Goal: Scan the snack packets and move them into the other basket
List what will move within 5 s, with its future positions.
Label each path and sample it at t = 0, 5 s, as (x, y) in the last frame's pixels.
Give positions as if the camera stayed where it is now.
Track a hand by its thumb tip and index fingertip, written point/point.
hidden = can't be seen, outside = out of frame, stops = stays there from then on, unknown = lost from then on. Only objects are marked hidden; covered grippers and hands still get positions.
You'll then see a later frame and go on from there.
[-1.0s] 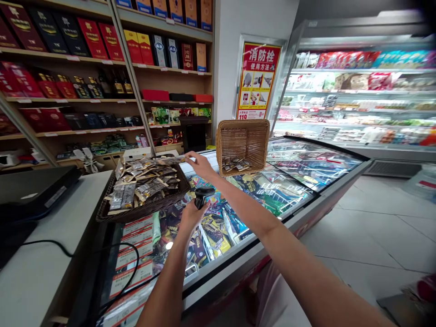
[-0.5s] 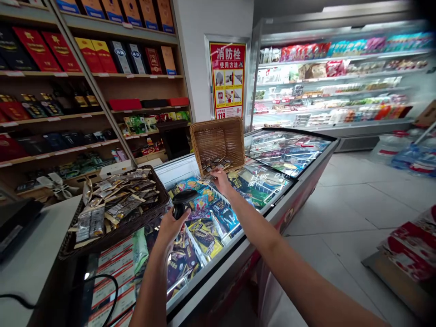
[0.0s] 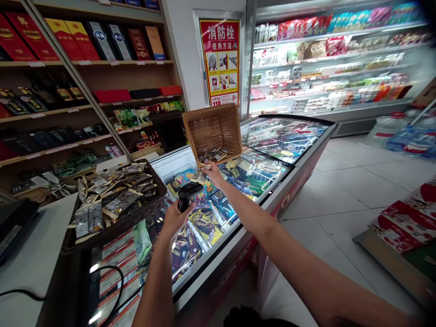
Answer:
right hand: (201, 169)/(205, 165) (90, 213)/(90, 219)

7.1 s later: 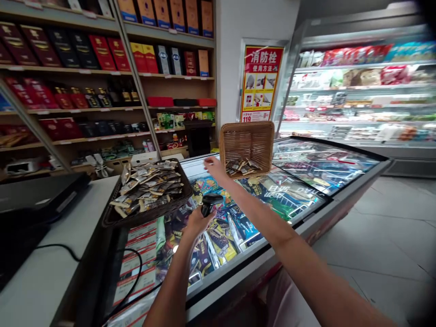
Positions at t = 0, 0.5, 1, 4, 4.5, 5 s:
gold and silver snack packet: hidden (163, 169) (226, 171) hidden hidden hidden
right hand: (193, 166)/(193, 166) (169, 170)/(168, 173) (233, 168)/(234, 172) (230, 169)/(232, 164) (165, 185)/(170, 182) (164, 180)/(170, 177)

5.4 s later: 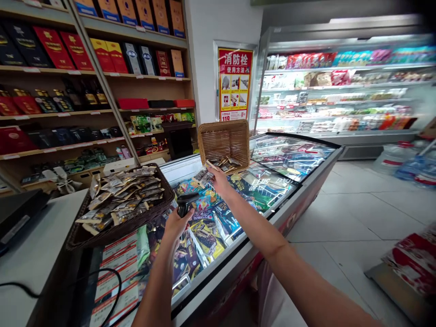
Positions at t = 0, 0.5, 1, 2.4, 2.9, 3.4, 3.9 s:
black handheld barcode scanner: (185, 202) (192, 199) (197, 200) (191, 206) (191, 205) (191, 205) (188, 201)
gold and silver snack packet: (206, 175) (216, 184) (217, 184) hidden hidden hidden hidden
gold and silver snack packet: hidden hidden hidden hidden hidden (190, 168) (215, 180)
left hand: (197, 209)/(189, 214) (203, 209)/(193, 213) (206, 213)/(194, 215) (203, 212)/(193, 217) (199, 213)/(195, 218) (204, 211)/(192, 216) (200, 208)/(190, 213)
right hand: (207, 169)/(209, 169) (216, 177)/(220, 178) (217, 177)/(220, 179) (196, 169)/(195, 167) (137, 206)/(132, 209) (189, 167)/(193, 165) (214, 179)/(217, 177)

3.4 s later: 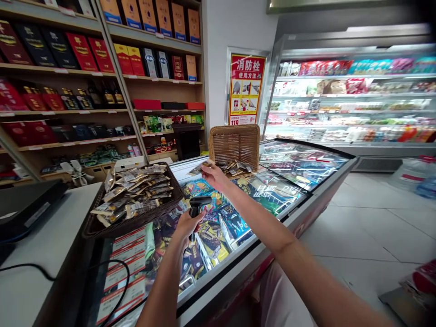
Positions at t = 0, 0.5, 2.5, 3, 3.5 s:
gold and silver snack packet: (200, 168) (222, 182) hidden hidden hidden
gold and silver snack packet: hidden hidden hidden (137, 207) (221, 170)
right hand: (199, 166)/(203, 165) (222, 180)/(225, 179) (193, 171)/(192, 168) (146, 216)/(145, 207) (216, 170)/(219, 169)

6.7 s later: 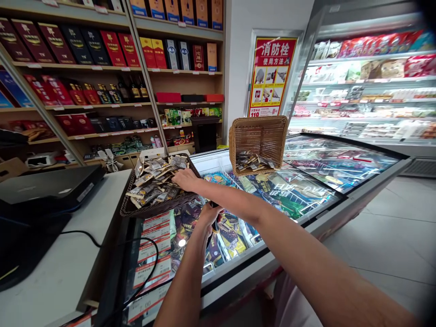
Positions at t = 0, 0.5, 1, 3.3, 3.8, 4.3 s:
gold and silver snack packet: hidden (220, 162) (242, 168) hidden hidden hidden
gold and silver snack packet: hidden hidden hidden hidden (189, 164) (243, 172)
right hand: (181, 182)/(178, 185) (215, 160)/(222, 156) (244, 169)/(247, 169) (189, 176)/(188, 175) (192, 171)/(190, 168) (242, 166)/(244, 169)

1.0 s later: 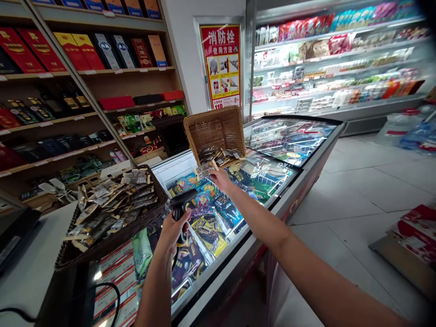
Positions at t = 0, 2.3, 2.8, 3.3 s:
black handheld barcode scanner: (181, 202) hidden (183, 211) hidden
gold and silver snack packet: hidden hidden (143, 182) (207, 175)
right hand: (208, 171)/(212, 170) (148, 196)/(147, 194) (149, 189)/(146, 186) (205, 169)/(208, 171)

